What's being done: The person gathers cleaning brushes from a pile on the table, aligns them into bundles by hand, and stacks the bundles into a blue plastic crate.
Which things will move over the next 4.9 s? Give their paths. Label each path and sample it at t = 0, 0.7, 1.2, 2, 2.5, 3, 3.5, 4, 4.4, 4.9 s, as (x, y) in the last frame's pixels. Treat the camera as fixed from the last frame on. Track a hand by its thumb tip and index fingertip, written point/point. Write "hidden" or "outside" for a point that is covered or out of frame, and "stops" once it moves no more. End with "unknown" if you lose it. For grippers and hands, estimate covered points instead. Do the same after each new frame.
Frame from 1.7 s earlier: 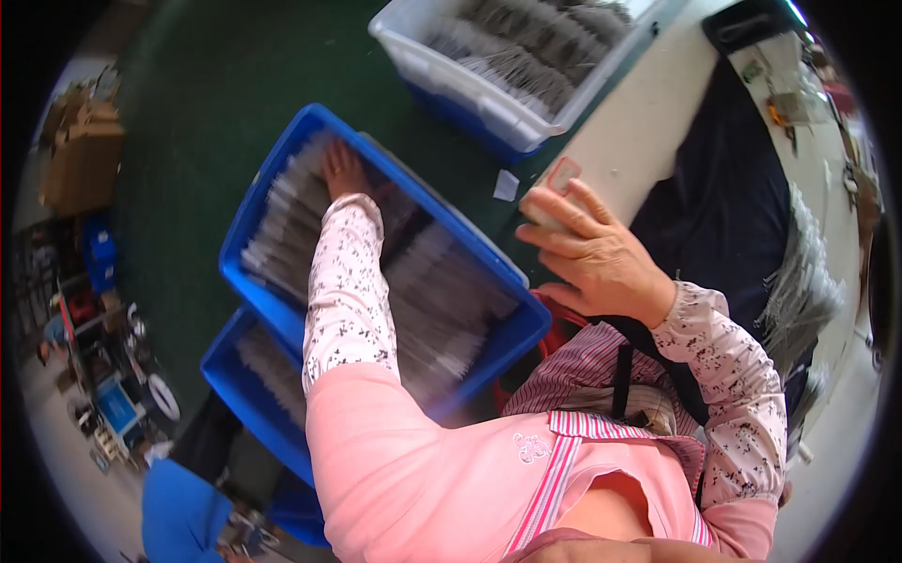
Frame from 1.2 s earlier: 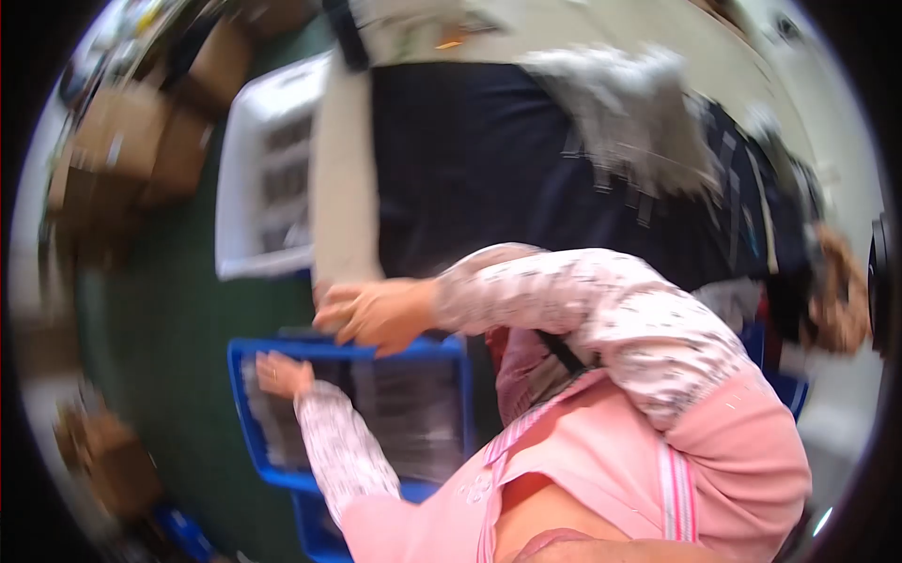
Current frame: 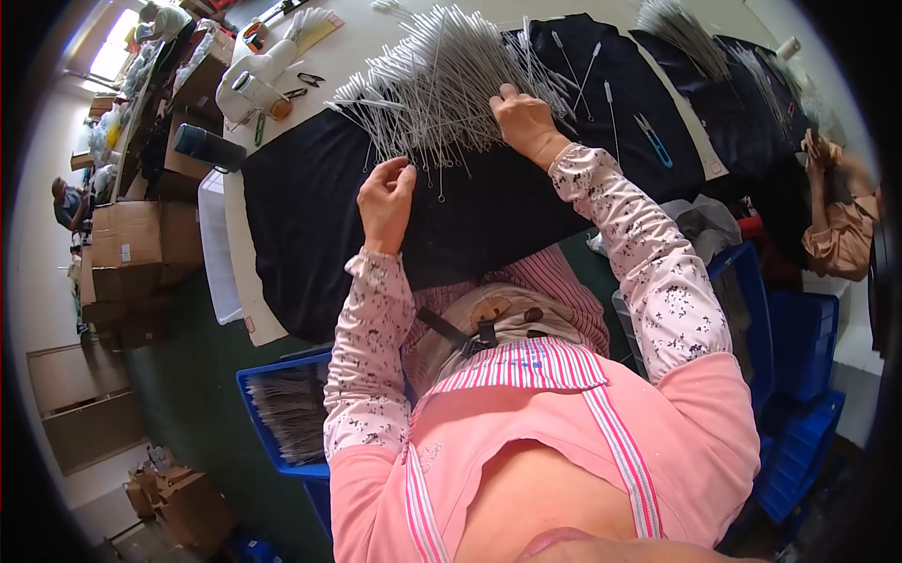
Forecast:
bundle of white cleaning brushes: hidden (415, 79) (415, 80) (380, 119) (363, 153) (306, 189) (325, 198) (341, 224) (367, 213) (331, 247)
left hand: (407, 170)/(401, 163) (426, 86)/(409, 94) (450, 91)/(443, 95) (420, 114)/(420, 111) (393, 135)/(375, 136) (330, 162)/(302, 167) (366, 181)/(343, 176) (387, 218)/(374, 220) (385, 271)/(348, 247) (362, 243)/(329, 220)
right hand: (502, 113)/(502, 112) (471, 46)/(475, 40) (452, 92)/(481, 76) (418, 126)/(431, 119) (448, 128)/(446, 139) (458, 145)/(459, 142) (408, 222)/(401, 169) (421, 258)/(418, 234) (416, 261)/(406, 260) (373, 143)/(373, 154)

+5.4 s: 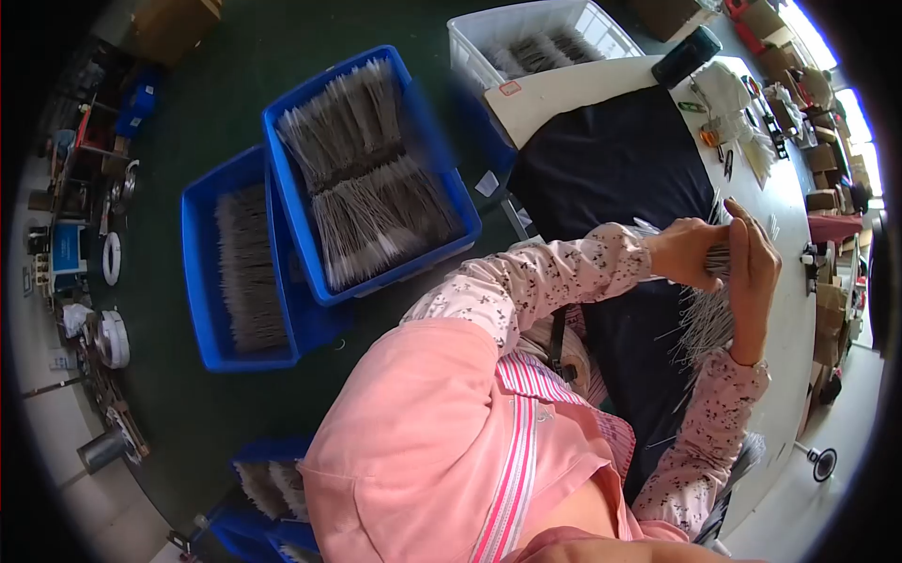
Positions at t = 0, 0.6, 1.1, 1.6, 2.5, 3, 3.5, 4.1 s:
bundle of white cleaning brushes: (691, 255) (695, 252) (698, 260) (691, 308) (631, 306) (623, 296) (619, 298) (631, 299)
left hand: (715, 289)/(727, 249) (720, 270)/(731, 254) (720, 283)/(733, 257) (647, 370)/(655, 381) (600, 370)/(602, 356) (604, 358)/(610, 332) (606, 355)/(608, 330) (593, 360)/(600, 343)
right hand: (741, 224)/(732, 208) (726, 211)/(726, 198) (735, 219)/(735, 203) (709, 320)/(678, 307) (624, 333)/(633, 316) (643, 330)/(631, 316) (637, 328)/(624, 319) (637, 337)/(626, 323)

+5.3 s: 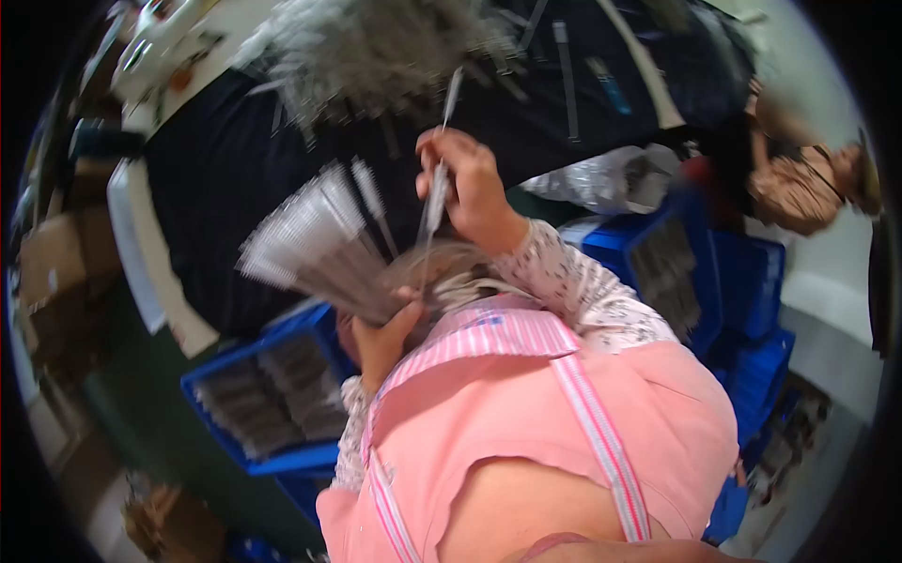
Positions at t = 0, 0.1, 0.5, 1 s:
single white cleaning brush: (444, 129) (511, 111) (596, 66) (596, 66)
blue thread snips: (610, 86) (610, 86) (610, 86) (635, 101)
right hand: (446, 134)/(427, 150) (522, 60)/(504, 67) (605, 53)/(613, 57) (635, 91)/(639, 96)

